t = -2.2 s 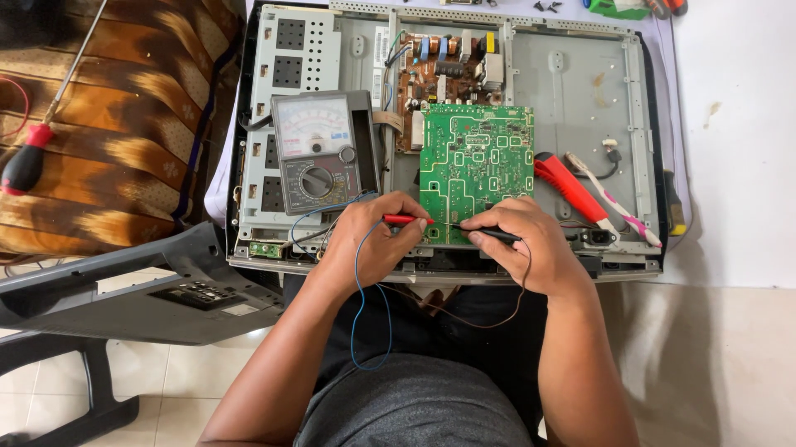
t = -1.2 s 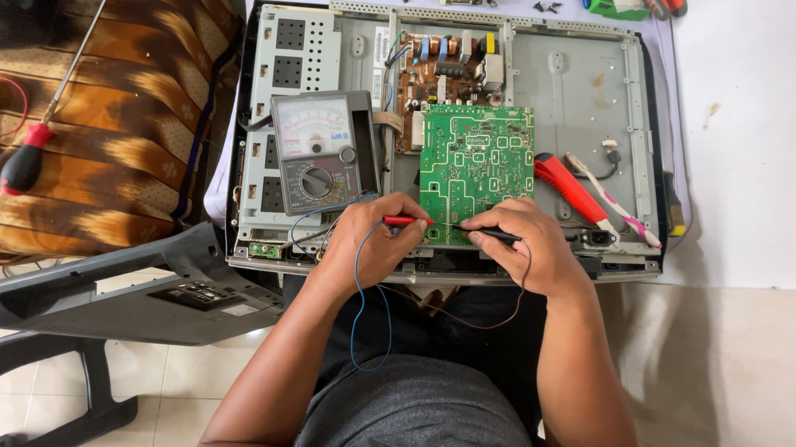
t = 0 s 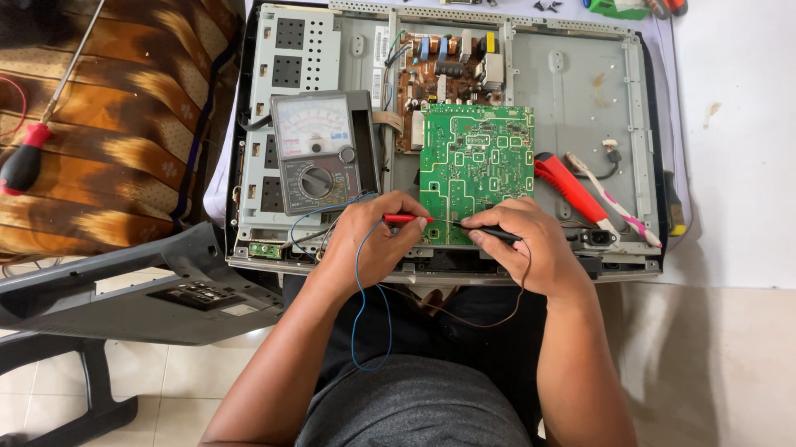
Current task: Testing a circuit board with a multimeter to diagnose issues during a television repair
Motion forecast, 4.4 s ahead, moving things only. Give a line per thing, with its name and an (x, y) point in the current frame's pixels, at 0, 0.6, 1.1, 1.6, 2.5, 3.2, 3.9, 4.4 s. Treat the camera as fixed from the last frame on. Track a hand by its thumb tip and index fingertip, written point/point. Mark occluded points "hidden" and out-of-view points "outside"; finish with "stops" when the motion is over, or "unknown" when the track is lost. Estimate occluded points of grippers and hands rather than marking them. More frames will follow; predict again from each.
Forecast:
left hand: (421, 221)/(426, 215) (421, 221)/(425, 215) (424, 219)/(427, 212) (432, 225)/(433, 215) (436, 225)/(441, 211) stops

